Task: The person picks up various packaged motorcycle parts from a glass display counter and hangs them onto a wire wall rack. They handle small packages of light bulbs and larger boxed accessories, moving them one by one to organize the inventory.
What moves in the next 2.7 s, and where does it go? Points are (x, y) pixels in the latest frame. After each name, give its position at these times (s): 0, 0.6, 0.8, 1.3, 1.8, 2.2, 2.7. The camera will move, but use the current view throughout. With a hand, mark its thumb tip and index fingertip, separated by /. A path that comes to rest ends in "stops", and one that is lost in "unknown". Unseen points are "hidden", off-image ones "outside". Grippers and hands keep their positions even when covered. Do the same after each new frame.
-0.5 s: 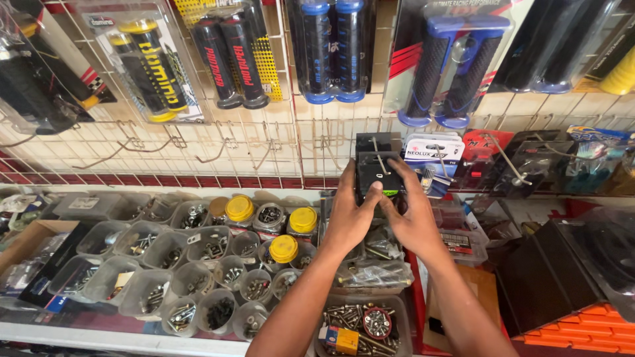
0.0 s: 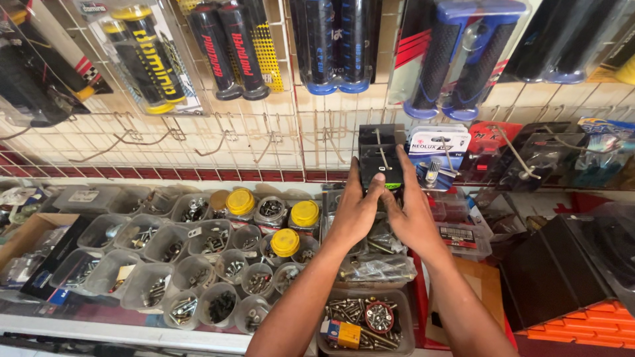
left hand: (381, 175)/(354, 156) (383, 181)/(350, 163) (385, 187)/(349, 163) (376, 219)/(333, 184) (349, 298)/(327, 259) outside/(256, 351) outside
right hand: (382, 192)/(401, 146) (385, 196)/(404, 149) (386, 199)/(407, 153) (396, 231)/(416, 189) (368, 304)/(365, 270) outside/(297, 348) outside

